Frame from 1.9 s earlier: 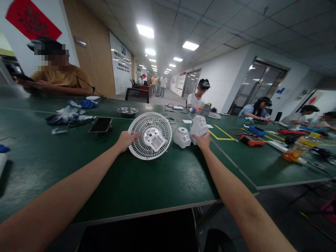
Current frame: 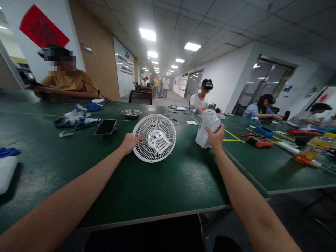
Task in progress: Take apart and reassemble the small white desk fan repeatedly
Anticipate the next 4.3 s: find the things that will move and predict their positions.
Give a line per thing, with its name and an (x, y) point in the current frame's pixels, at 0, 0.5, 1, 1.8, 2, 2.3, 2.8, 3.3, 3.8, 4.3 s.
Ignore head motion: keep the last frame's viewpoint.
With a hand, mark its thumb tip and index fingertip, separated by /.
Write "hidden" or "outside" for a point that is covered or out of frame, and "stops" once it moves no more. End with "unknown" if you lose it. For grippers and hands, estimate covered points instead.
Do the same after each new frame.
white fan grille with motor: (154, 139) (155, 138) (155, 137) (154, 137) (155, 136) (158, 134) (155, 149) (155, 149) (154, 149) (153, 155)
stack of white motor covers: (208, 129) (200, 133) stops
white vented motor cover: hidden (205, 117) (179, 134) (172, 133) (172, 133) (172, 133) (172, 133) (176, 133) (166, 129) (157, 132)
left hand: (145, 135)/(144, 135) (145, 134)/(144, 135) (145, 134)/(144, 135) (144, 134)/(142, 133) (142, 130)/(144, 133) (131, 125)/(141, 135) (145, 135)/(144, 138) (144, 135)/(145, 137) (145, 135)/(145, 137) (150, 143)/(154, 131)
right hand: (208, 128)/(219, 123) (202, 128)/(217, 120) (179, 141)/(187, 137) (167, 138)/(160, 143) (169, 137)/(164, 139) (173, 135)/(177, 129) (172, 141)/(173, 131) (182, 136)/(185, 131) (177, 133)/(178, 126) (166, 143)/(173, 123)

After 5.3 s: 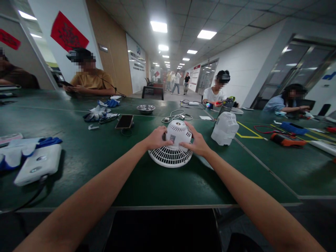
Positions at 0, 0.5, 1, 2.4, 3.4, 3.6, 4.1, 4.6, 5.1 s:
white fan grille with motor: (170, 153) hidden hidden (174, 154) (175, 149) (174, 148) (176, 131) (176, 136) (172, 135)
white vented motor cover: (178, 134) (178, 135) (177, 135) (178, 136) (182, 130) (182, 131) (187, 133) (198, 128) (205, 134)
right hand: (181, 143)/(185, 121) (181, 144)/(184, 122) (180, 145)/(184, 122) (186, 148)/(182, 126) (186, 141)/(190, 120) (183, 143)/(190, 122) (191, 131)/(185, 133) (198, 132)/(205, 123) (217, 127)/(225, 118)

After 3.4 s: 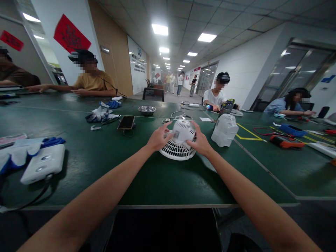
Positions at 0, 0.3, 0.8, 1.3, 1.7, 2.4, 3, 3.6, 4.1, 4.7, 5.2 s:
white fan grille with motor: (176, 150) (175, 148) (177, 132) (177, 137) (173, 136) stops
stack of white motor covers: (225, 130) (225, 130) (225, 130) (225, 130) (227, 127) (231, 118) (222, 121) (226, 126) (225, 126) (223, 130) (223, 130)
white vented motor cover: (183, 132) (183, 132) (188, 135) (199, 129) (205, 135) (205, 135) (211, 136) hidden hidden hidden hidden
white vented motor cover: hidden hidden hidden hidden hidden hidden hidden hidden hidden (233, 114) (197, 130)
left hand: (172, 134)/(171, 122) (164, 129)/(163, 133) (164, 127)/(165, 129) (167, 130)/(164, 131) (164, 131)/(161, 131) stops
right hand: (186, 142)/(191, 121) (184, 144)/(190, 124) (192, 132)/(186, 134) (199, 133)/(206, 125) (217, 129)/(225, 120) (222, 124)/(241, 122) (216, 126)/(232, 122) (224, 126)/(237, 122) (225, 126)/(238, 120) (227, 124)/(243, 117) (195, 136)/(202, 128)

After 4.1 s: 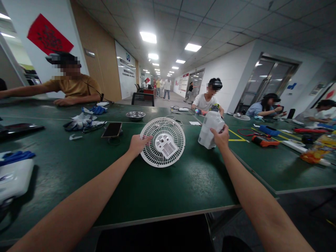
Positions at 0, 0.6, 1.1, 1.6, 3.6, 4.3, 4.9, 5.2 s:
white fan grille with motor: (162, 142) (162, 142) (161, 141) (160, 140) (161, 150) (160, 155) (159, 158) (159, 158)
white vented motor cover: hidden (217, 118) (186, 134) (181, 139) hidden (167, 138) stops
left hand: (153, 137)/(150, 138) (152, 137)/(151, 137) (152, 138)/(150, 138) (151, 138)/(149, 137) (154, 137)/(155, 135) (161, 146)/(159, 137) (163, 149)/(159, 141) (163, 149)/(159, 140)
right hand: (212, 129)/(223, 124) (213, 128)/(227, 121) (184, 141)/(191, 132) (180, 137)/(179, 138) unknown

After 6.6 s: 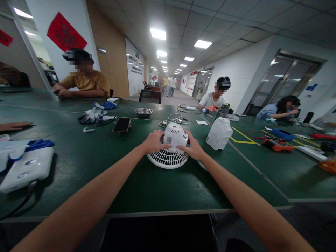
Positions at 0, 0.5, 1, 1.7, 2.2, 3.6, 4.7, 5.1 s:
white fan grille with motor: (167, 155) (167, 155) (168, 155) (171, 155) (170, 156) (176, 141) (169, 138) (169, 138)
white vented motor cover: (175, 137) (175, 137) (176, 137) (174, 136) (175, 137) (197, 133) (199, 140) (199, 140)
left hand: (171, 146)/(168, 137) (171, 146)/(168, 137) (171, 146)/(168, 137) (172, 150)/(169, 123) (173, 149)/(171, 125) (165, 134)/(163, 136) (160, 134)/(158, 135) (160, 134)/(159, 134)
right hand: (179, 146)/(182, 130) (179, 146)/(182, 130) (179, 147)/(182, 130) (179, 149)/(182, 129) (175, 150)/(182, 126) (196, 138)/(200, 129) (214, 135)/(225, 133) (215, 134)/(226, 133)

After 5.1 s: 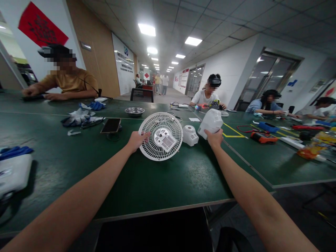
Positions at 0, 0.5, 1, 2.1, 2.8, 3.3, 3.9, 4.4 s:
white fan grille with motor: (161, 137) (161, 136) (161, 137) (160, 137) (161, 136) (160, 135) (158, 146) (159, 146)
stack of white motor covers: (211, 124) (194, 122) (210, 125) (208, 128) stops
white vented motor cover: hidden hidden hidden (194, 120) (185, 133) stops
right hand: (205, 130)/(216, 129) (191, 130)/(200, 126) (208, 129)/(218, 126) (196, 129)/(206, 121) (185, 132)/(186, 132) (174, 135)/(167, 139) (170, 149)/(174, 136) (184, 141)/(189, 127)

